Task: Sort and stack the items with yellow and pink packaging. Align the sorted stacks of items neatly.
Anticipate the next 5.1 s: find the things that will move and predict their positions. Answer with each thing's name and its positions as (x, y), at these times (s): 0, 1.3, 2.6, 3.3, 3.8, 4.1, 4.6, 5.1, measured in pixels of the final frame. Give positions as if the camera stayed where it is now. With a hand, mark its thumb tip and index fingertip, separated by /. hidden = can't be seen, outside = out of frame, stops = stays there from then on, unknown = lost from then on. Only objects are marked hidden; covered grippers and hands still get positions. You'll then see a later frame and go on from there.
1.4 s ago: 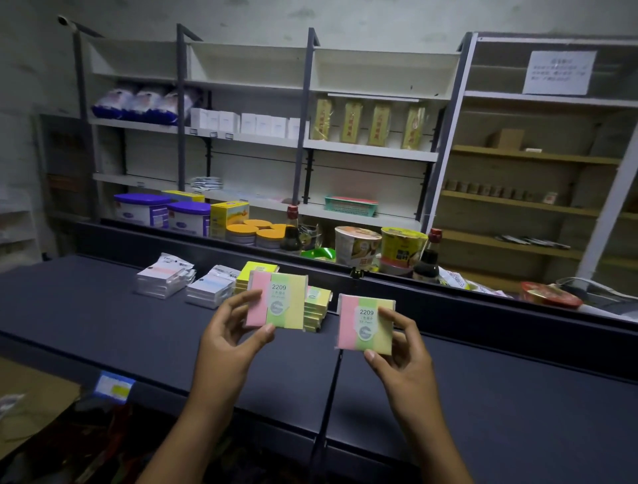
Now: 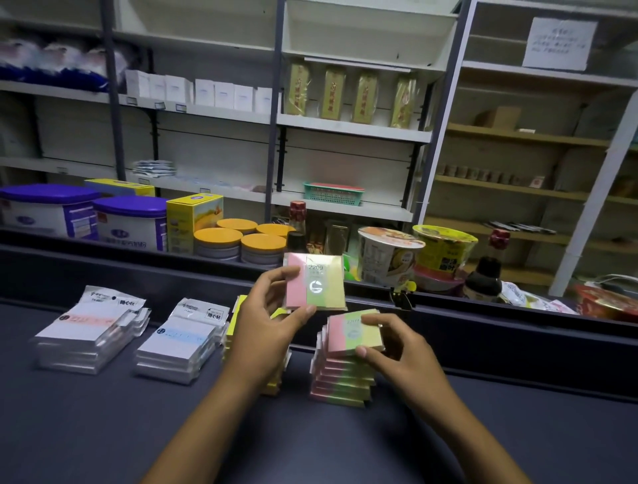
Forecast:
pink, green and yellow sticky note pack: (314, 281) (351, 327) (356, 331) stops
pink, green and yellow sticky note pack: (354, 331) (364, 359) hidden hidden hidden hidden hidden hidden
stack of white packs with pink stripe: (90, 331) (90, 331) (90, 331) (90, 331) (90, 331) (90, 331) (87, 330) (95, 304)
left hand: (314, 310)/(300, 271) (352, 335)/(346, 302) (309, 441)/(298, 408) outside/(66, 445) outside (21, 333)/(12, 339) (70, 319)/(53, 336) (58, 321)/(79, 292)
right hand: (356, 349)/(361, 321) (392, 356)/(400, 337) (428, 449)/(442, 412) outside/(353, 446) (99, 368)/(159, 338) (84, 327)/(122, 335) (82, 314)/(124, 315) (71, 319)/(119, 281)

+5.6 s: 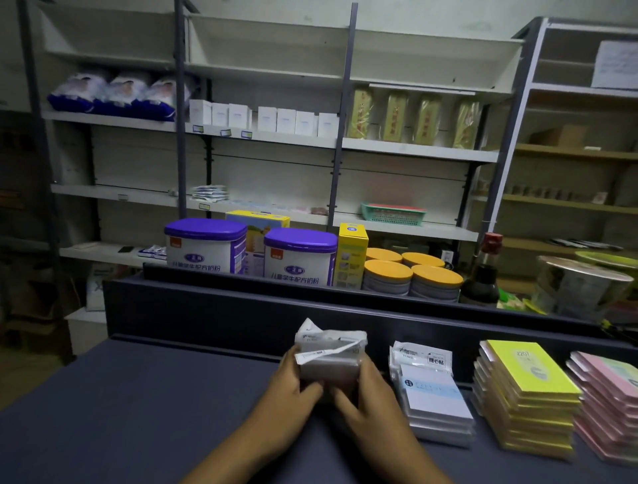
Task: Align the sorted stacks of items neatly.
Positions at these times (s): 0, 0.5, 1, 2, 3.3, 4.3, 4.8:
stack of white packs with pink stripe: (330, 359) (330, 357) (329, 362) (327, 366) (326, 372) (322, 366) (324, 364)
left hand: (319, 386)/(327, 344) (316, 381)/(324, 354) (318, 392)/(322, 352) (316, 380)/(315, 337) (323, 388)/(325, 346) (314, 404)/(322, 351) (313, 392)/(320, 361)
right hand: (332, 386)/(339, 337) (335, 385)/(337, 349) (335, 389)/(343, 357) (336, 390)/(349, 349) (337, 388)/(349, 359) (338, 396)/(330, 354) (339, 396)/(333, 354)

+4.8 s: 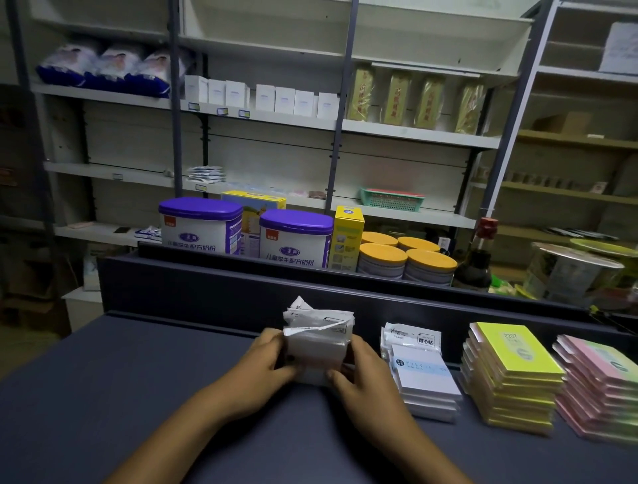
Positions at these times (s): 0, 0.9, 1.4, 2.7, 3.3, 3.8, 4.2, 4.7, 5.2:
stack of white packs with pink stripe: (317, 341) (305, 351) (294, 345) stops
stack of white packs with blue stripe: (422, 372) (422, 372) (422, 372) (428, 356) (437, 355) (451, 330) (456, 330) (432, 371) (430, 366)
left hand: (304, 367)/(313, 338) (298, 336)/(279, 369) (366, 339)/(370, 334) (386, 366)/(389, 338) (394, 364)/(398, 341) (410, 357)/(374, 306) (411, 351)/(378, 313) (393, 366)/(386, 327) (384, 367)/(383, 326)
right hand: (330, 371)/(325, 331) (325, 346)/(328, 361) (409, 343)/(415, 323) (423, 375)/(425, 342) (423, 368)/(424, 345) (417, 350)/(429, 325) (422, 348)/(446, 316) (413, 384)/(425, 335) (415, 387)/(419, 345)

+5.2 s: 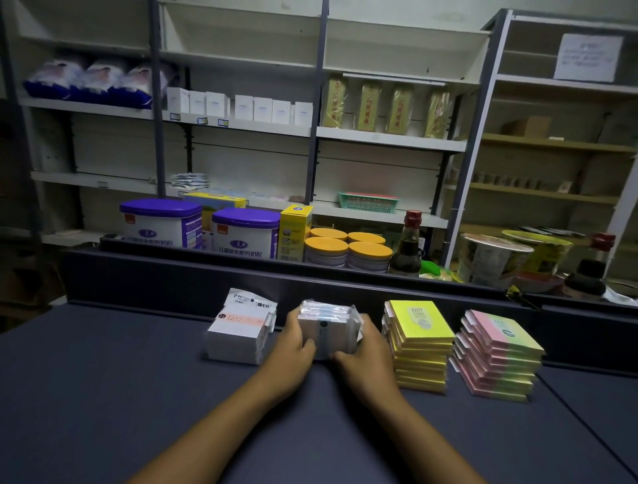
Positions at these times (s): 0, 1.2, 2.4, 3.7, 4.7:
stack of white packs with blue stripe: (328, 329) (325, 297) (326, 327) (325, 332) (330, 334)
left hand: (306, 339)/(308, 304) (309, 315)/(304, 296) (293, 341)/(310, 318) (317, 329)/(304, 355) (410, 314)/(390, 336)
right hand: (332, 355)/(338, 319) (330, 323)/(352, 287) (339, 348)/(338, 323) (338, 329)/(348, 331) (438, 321)/(448, 311)

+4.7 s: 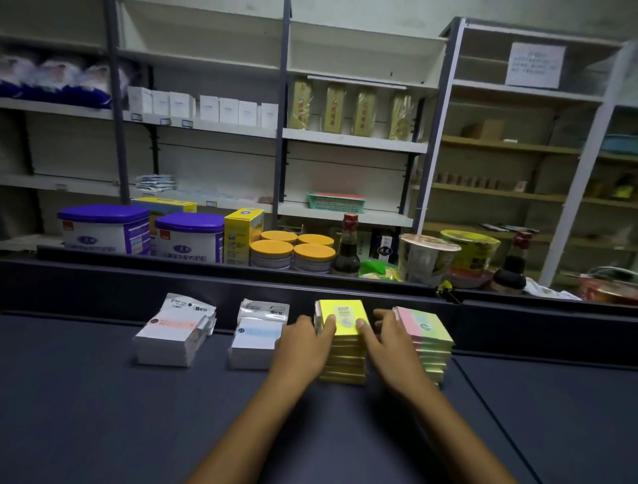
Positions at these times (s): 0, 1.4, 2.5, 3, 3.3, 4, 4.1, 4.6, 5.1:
stack of yellow sticky note packs: (341, 339) (337, 345) (337, 339) (343, 327) (339, 333) (342, 346) (342, 345) (342, 341) (346, 326)
left hand: (332, 313)/(317, 334) (332, 353)/(329, 323) (335, 364)/(327, 323) (341, 353)/(323, 304) (345, 355)/(322, 294) (347, 374)/(326, 323) (349, 370)/(323, 315) (345, 365)/(327, 311) (348, 344)/(322, 300)
right hand: (358, 319)/(373, 308) (338, 373)/(344, 324) (342, 373)/(337, 322) (345, 365)/(359, 312) (339, 369)/(347, 318) (338, 384)/(345, 315) (332, 380)/(347, 313) (330, 375)/(347, 308) (338, 349)/(360, 295)

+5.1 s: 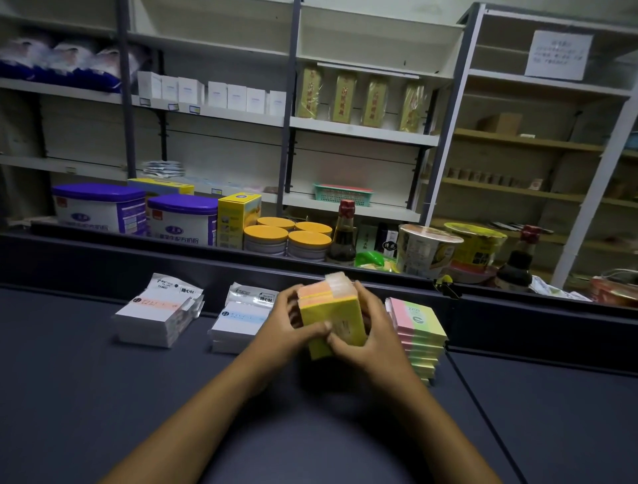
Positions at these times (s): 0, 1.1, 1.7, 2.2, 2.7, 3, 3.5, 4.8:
pink, green and yellow sticky note pack: (418, 318) (418, 318) (418, 318) (418, 318) (418, 318) (418, 318) (416, 317) (418, 352)
stack of yellow sticky note packs: (332, 314) (325, 326) stops
left hand: (330, 332)/(309, 286) (324, 305)/(312, 334) (319, 361)/(320, 341) (284, 311)/(298, 275) (402, 313)/(398, 304) (408, 322)/(382, 327) (401, 322)/(374, 329) (433, 367)/(420, 325)
right hand: (320, 337)/(349, 283) (331, 309)/(331, 353) (315, 345)/(326, 341) (337, 313)/(351, 304) (433, 315)/(440, 307) (430, 325)/(431, 352) (431, 328)/(421, 346) (418, 363)/(416, 320)

